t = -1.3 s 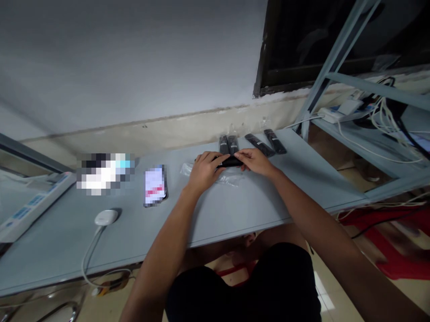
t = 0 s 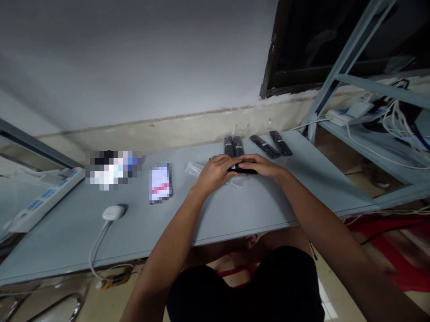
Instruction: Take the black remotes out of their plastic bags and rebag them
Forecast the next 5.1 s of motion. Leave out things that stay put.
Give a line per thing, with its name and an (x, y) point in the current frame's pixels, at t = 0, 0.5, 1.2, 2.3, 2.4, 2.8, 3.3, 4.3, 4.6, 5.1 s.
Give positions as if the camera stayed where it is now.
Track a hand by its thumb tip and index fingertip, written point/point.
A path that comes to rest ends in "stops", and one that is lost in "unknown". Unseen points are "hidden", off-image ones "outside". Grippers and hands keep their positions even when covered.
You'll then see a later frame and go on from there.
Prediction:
black remote: (239, 167) (250, 144) (249, 148) (239, 152) (239, 155) (237, 159) (233, 172) (225, 205) (225, 203) (226, 199)
clear plastic bag: (222, 177) (218, 175) (212, 178) (215, 188) (216, 193) (225, 199) (227, 199) (226, 198) (226, 195) (226, 194)
left hand: (238, 172)/(241, 161) (236, 190)/(240, 169) (235, 175)/(230, 160) (233, 165)/(233, 157) (231, 161)/(232, 159) (230, 163)/(229, 169) (230, 163)/(229, 167) (232, 162)/(231, 164) (231, 159)/(228, 163) (235, 162)/(229, 161)
right hand: (238, 166)/(236, 166) (248, 150)/(249, 141) (244, 152)/(257, 128) (237, 155)/(249, 132) (238, 156)/(245, 134) (237, 162)/(240, 137) (237, 162)/(235, 152) (233, 174)/(241, 179) (234, 167)/(237, 171) (236, 162)/(238, 162)

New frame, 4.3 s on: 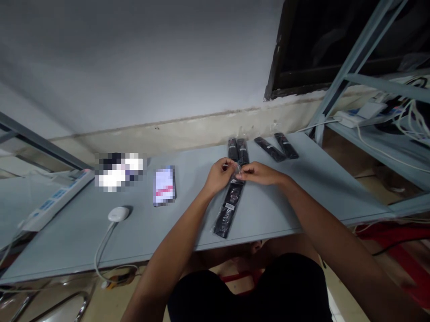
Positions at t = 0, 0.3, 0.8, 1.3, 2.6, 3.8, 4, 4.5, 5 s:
black remote: (228, 208) (229, 206) (229, 203) (229, 200) (230, 198) (254, 175) (262, 157) (261, 153) (258, 147)
clear plastic bag: (230, 202) (231, 198) (227, 203) (224, 201) (223, 201) (253, 169) (260, 153) (257, 151) (256, 143)
left hand: (236, 165)/(235, 167) (235, 162)/(232, 166) (239, 165)/(233, 163) (235, 162)/(231, 161) (232, 162)/(226, 166) (233, 166)/(231, 165) (230, 166)/(232, 166) (229, 170)/(232, 170) (229, 170)/(232, 171)
right hand: (236, 177)/(245, 182) (238, 170)/(241, 173) (240, 165)/(242, 164) (237, 169)/(236, 174) (235, 165)/(233, 169) (248, 160)/(248, 154) (255, 146)/(254, 143) (253, 148)/(254, 144) (237, 154)/(242, 152)

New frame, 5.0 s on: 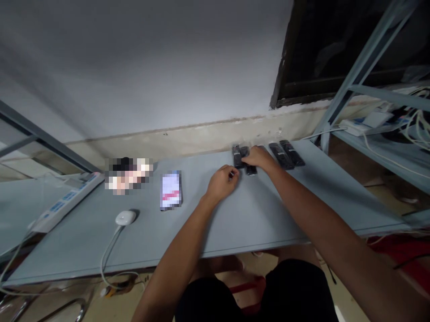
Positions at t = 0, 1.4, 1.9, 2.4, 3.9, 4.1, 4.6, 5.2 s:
black remote: (249, 160) (242, 163) (243, 166) (252, 161) (244, 169) (245, 169) (241, 164) (237, 164)
clear plastic bag: (248, 158) (235, 161) (236, 166) (228, 170) (236, 183) stops
left hand: (236, 176)/(239, 177) (206, 147)/(202, 146) (221, 161)/(212, 148) (225, 177)/(232, 164) (237, 172)/(246, 163) (236, 172)/(247, 164) (226, 170)/(231, 159) (220, 170)/(225, 160)
right hand: (244, 160)/(248, 158) (253, 160)/(246, 161) (254, 168)/(249, 162) (262, 156)/(261, 150) (244, 171)/(242, 165) (246, 171)/(242, 165) (249, 165)/(250, 157) (253, 167)/(250, 155)

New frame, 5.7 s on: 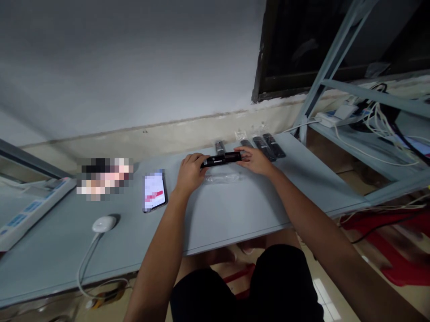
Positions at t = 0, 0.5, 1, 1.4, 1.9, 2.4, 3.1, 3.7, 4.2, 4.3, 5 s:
black remote: (220, 160) (220, 161) (222, 163) (224, 164) (225, 161) (246, 145) (239, 151) (232, 158) (229, 167) (228, 172) (226, 204)
clear plastic bag: (220, 178) (220, 178) (220, 178) (220, 178) (220, 178) (216, 178) (209, 181) (220, 202) (223, 206) (222, 207) (225, 202)
left hand: (205, 167)/(210, 157) (210, 167)/(215, 157) (216, 169)/(225, 158) (225, 171)/(229, 161) (222, 166)/(229, 156) (224, 183)/(228, 168) (227, 179)/(226, 161) (224, 166)/(225, 165) (224, 169)/(223, 172) (224, 168)/(223, 171) (222, 165)/(223, 168)
right hand: (236, 165)/(233, 150) (235, 152)/(234, 156) (229, 161)/(228, 157) (229, 160)/(228, 159) (229, 162)/(228, 161) (242, 150)/(246, 143) (231, 160)/(246, 133) (233, 164)/(236, 137) (231, 170)/(231, 143) (230, 169)/(229, 150) (226, 174)/(234, 179)

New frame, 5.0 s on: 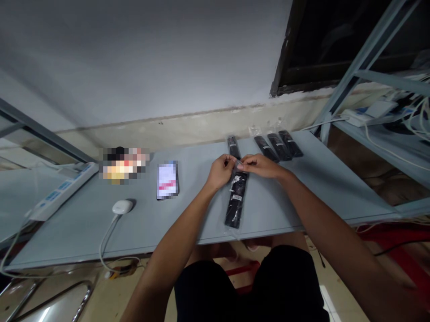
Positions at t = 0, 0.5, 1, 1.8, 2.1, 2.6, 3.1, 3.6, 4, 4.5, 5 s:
black remote: (236, 199) (236, 203) (236, 203) (237, 188) (241, 184) (245, 181) (252, 156) (250, 152) (254, 149) (255, 147) (258, 141)
clear plastic bag: (236, 197) (236, 198) (237, 197) (237, 183) (240, 182) (244, 179) (252, 155) (250, 151) (254, 147) (254, 145) (258, 139)
black remote: (234, 148) (234, 148) (234, 148) (234, 148) (234, 148) (234, 148) (234, 148) (232, 148) (231, 151) (231, 152) (221, 145)
clear plastic bag: (234, 147) (234, 147) (234, 147) (234, 147) (234, 147) (234, 147) (234, 147) (232, 147) (231, 151) (230, 151) (219, 146)
left hand: (235, 160)/(235, 163) (232, 159)/(232, 161) (239, 160)/(233, 158) (238, 161)/(233, 163) (234, 160)/(235, 159) (240, 163)/(237, 159) (238, 171)/(242, 157) (235, 169)/(237, 160) (236, 167)/(231, 160) (230, 165)/(221, 154) (214, 144)/(209, 136)
right hand: (238, 169)/(245, 175) (239, 167)/(245, 171) (241, 162)/(238, 159) (240, 163)/(237, 161) (240, 161)/(238, 158) (241, 160)/(243, 159) (249, 146)/(248, 142) (244, 155)/(245, 147) (251, 167)/(247, 150) (244, 161)/(241, 151) (238, 166)/(234, 159)

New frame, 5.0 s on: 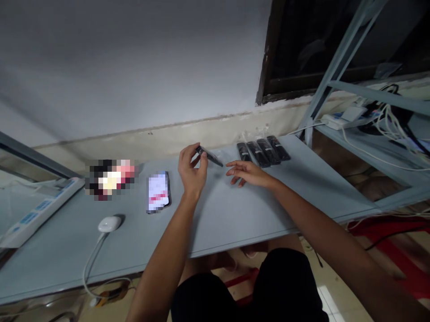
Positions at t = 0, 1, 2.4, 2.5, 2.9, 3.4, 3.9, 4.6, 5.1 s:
black remote: (209, 157) (221, 163) (250, 154) (256, 154) (241, 156) (236, 157) (234, 166) (218, 163) (227, 164)
clear plastic bag: (209, 157) (214, 160) (207, 177) (216, 176) (221, 180) (225, 183) (231, 182) stops
left hand: (205, 154)/(199, 145) (184, 146)/(186, 140) (219, 178)/(224, 168) (223, 181)/(227, 169) (232, 189)/(234, 173) (242, 191)/(243, 175) (233, 173)/(237, 162) (213, 169)/(216, 157) (214, 170)/(219, 159)
right hand: (230, 173)/(226, 166) (235, 164)/(234, 166) (253, 147)/(254, 146) (253, 145)/(252, 144) (240, 167)/(239, 157) (239, 162)/(245, 157) (236, 168)/(237, 165) (247, 161)/(245, 159) (245, 167)/(242, 152)

